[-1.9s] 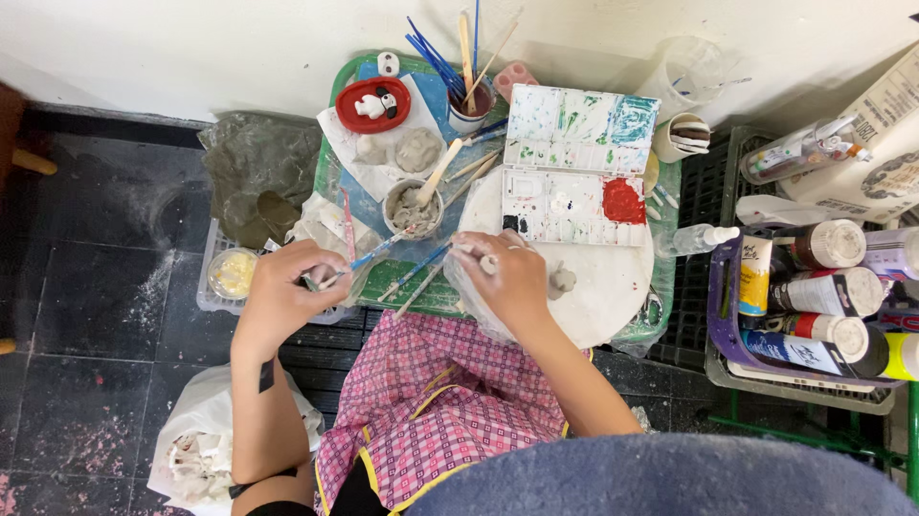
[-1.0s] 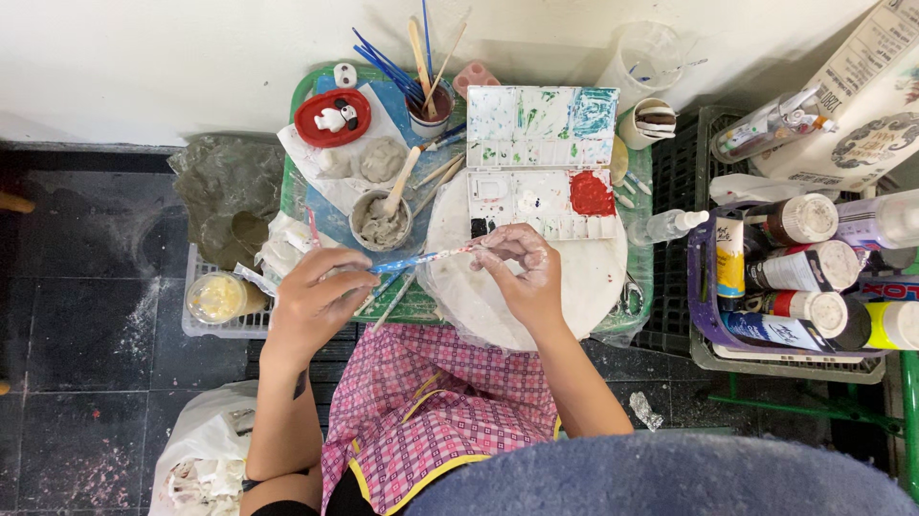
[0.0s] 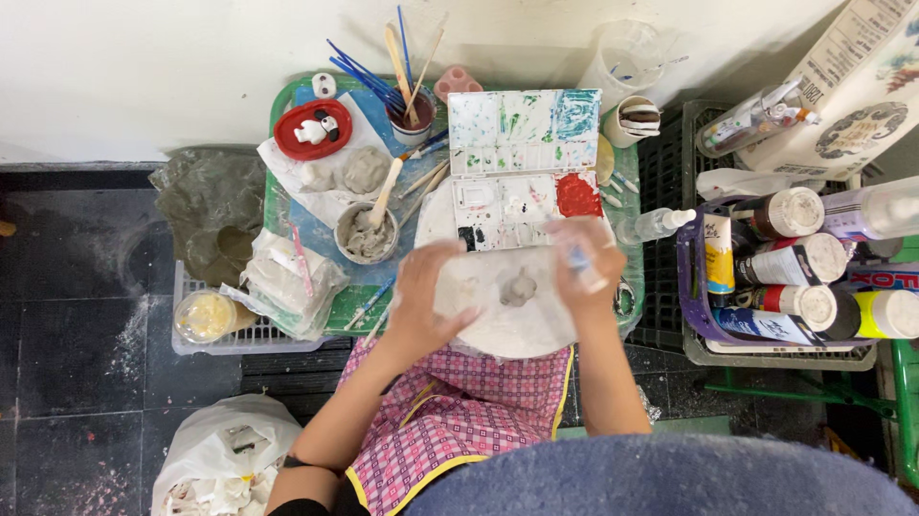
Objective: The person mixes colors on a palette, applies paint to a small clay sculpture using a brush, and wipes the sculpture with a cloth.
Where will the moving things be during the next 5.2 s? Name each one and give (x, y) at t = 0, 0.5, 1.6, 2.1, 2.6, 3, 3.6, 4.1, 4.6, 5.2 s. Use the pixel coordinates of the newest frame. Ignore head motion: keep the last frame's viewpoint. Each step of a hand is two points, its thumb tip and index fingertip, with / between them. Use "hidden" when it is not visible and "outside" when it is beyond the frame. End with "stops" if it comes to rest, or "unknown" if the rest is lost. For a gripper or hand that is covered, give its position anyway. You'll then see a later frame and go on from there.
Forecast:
blue paintbrush with white end: (577, 261) (572, 222) (581, 234) (583, 241) (575, 235) (579, 237) (583, 226) stops
left hand: (478, 306)/(457, 249) (492, 270)/(464, 220) stops
right hand: (558, 232)/(558, 234) (565, 218)/(567, 215) (580, 223)/(577, 226) (569, 225)/(562, 227) (564, 223)/(561, 222) (571, 224)/(570, 222) (576, 220)/(571, 222) stops

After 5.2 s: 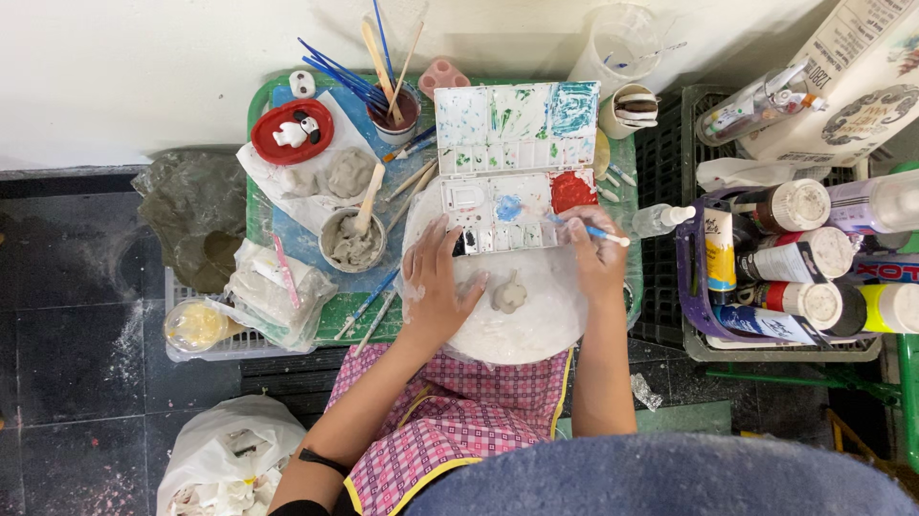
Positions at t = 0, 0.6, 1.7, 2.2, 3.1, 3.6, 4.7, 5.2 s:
blue paintbrush with white end: (580, 228) (576, 220) (571, 233) (561, 259) (564, 244) (567, 236) (568, 240) (584, 223)
right hand: (570, 219)/(565, 218) (568, 213)/(562, 211) (562, 231)/(557, 225) (551, 253)/(550, 243) (555, 240)/(550, 235) (556, 232)/(554, 226) (558, 237)/(555, 232) (575, 211)/(565, 214)

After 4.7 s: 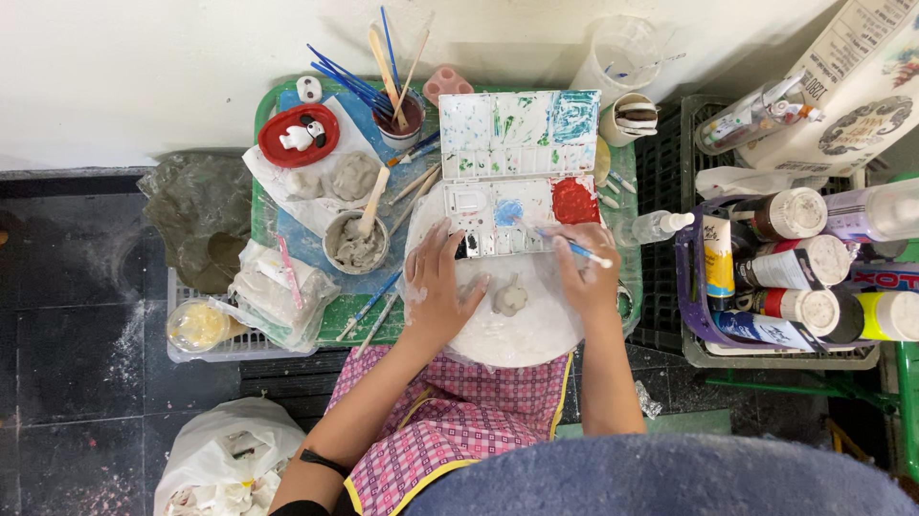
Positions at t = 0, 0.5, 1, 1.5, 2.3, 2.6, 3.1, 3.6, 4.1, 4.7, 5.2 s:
blue paintbrush with white end: (569, 244) (584, 227) (573, 215) (571, 233) (575, 228) (572, 232) (581, 229) (582, 229) (567, 227) (582, 223) (562, 224)
right hand: (559, 241)/(555, 235) (575, 215)/(566, 218) (568, 209)/(561, 204) (566, 231)/(559, 228) (571, 220)/(563, 218) (570, 228)/(561, 226) (578, 222)/(568, 221) (578, 218)/(566, 218) (562, 221)/(556, 220) (583, 209)/(568, 218) (561, 219)/(553, 218)

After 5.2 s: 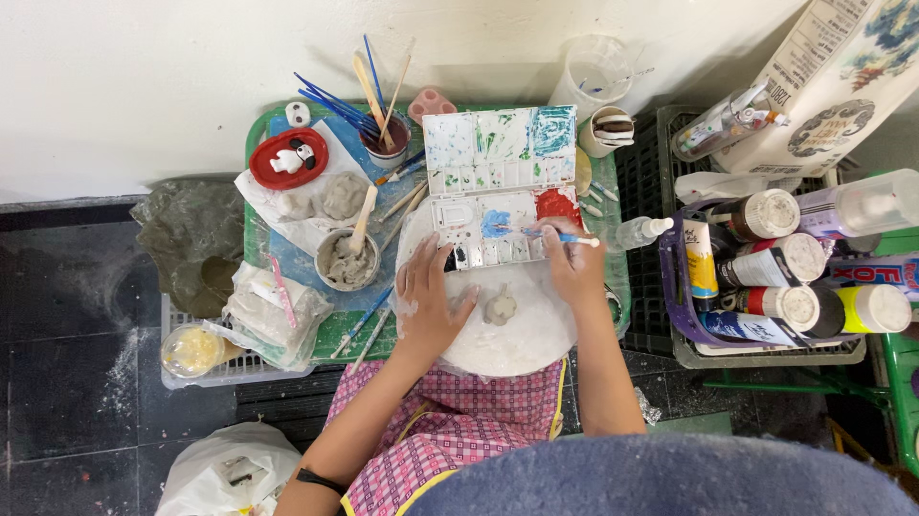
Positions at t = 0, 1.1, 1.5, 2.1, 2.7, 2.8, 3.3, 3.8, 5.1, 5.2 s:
blue paintbrush with white end: (549, 235) (561, 237) (569, 234) (546, 234) (559, 231) (557, 231) (547, 233) (568, 236) (536, 274) (536, 279)
right hand: (548, 231)/(540, 229) (557, 229)/(547, 233) (564, 221)/(554, 226) (542, 231)/(532, 230) (554, 223)/(542, 228) (548, 224)/(535, 227) (548, 230)/(539, 232) (560, 227)/(549, 229) (531, 276)/(539, 271) (531, 279)/(540, 273)

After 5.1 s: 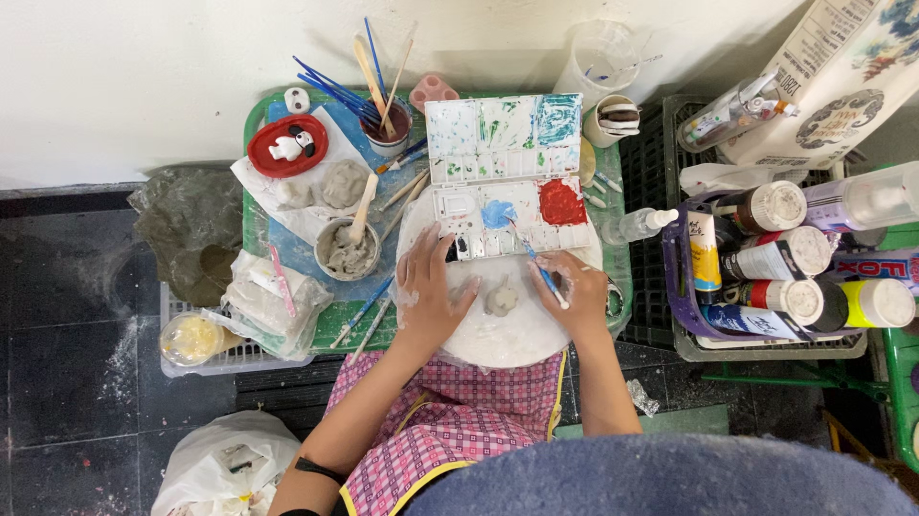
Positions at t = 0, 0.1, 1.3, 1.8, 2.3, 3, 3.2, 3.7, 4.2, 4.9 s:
blue paintbrush with white end: (538, 265) (538, 270) (545, 275) (564, 271) (546, 272) (529, 274) (526, 260) (555, 228) (579, 243) (560, 265)
right hand: (533, 268)/(542, 263) (533, 270)/(542, 265) (541, 281)/(546, 272) (567, 282)/(570, 269) (542, 277)/(544, 264) (521, 277)/(520, 265) (515, 265)/(517, 254) (548, 232)/(557, 217) (577, 242)/(587, 239) (553, 263)/(555, 251)

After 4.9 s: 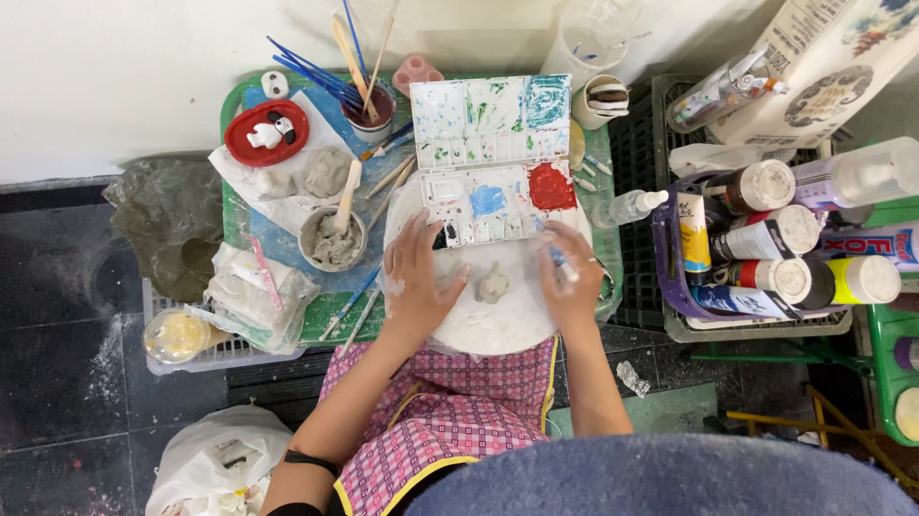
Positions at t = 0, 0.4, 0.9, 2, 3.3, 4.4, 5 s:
blue paintbrush with white end: (553, 252) (536, 244) stops
black jar lid: (820, 284) (820, 284) (820, 284) (824, 245) (698, 246) (460, 300) (445, 283)
white paint jar: hidden hidden hidden hidden (686, 272) (643, 230) (620, 261)
left hand: (465, 268)/(436, 222) (480, 260)/(471, 220) (812, 320)/(823, 298) (795, 246)/(845, 215) (680, 295)/(730, 214) (471, 331)/(436, 284) (469, 196)/(470, 188)
right hand: (545, 250)/(547, 238) (558, 279)/(543, 257) (822, 324)/(829, 328) (786, 264)/(853, 258) (643, 264)/(710, 205) (596, 245)/(674, 197) (583, 273)/(644, 232)

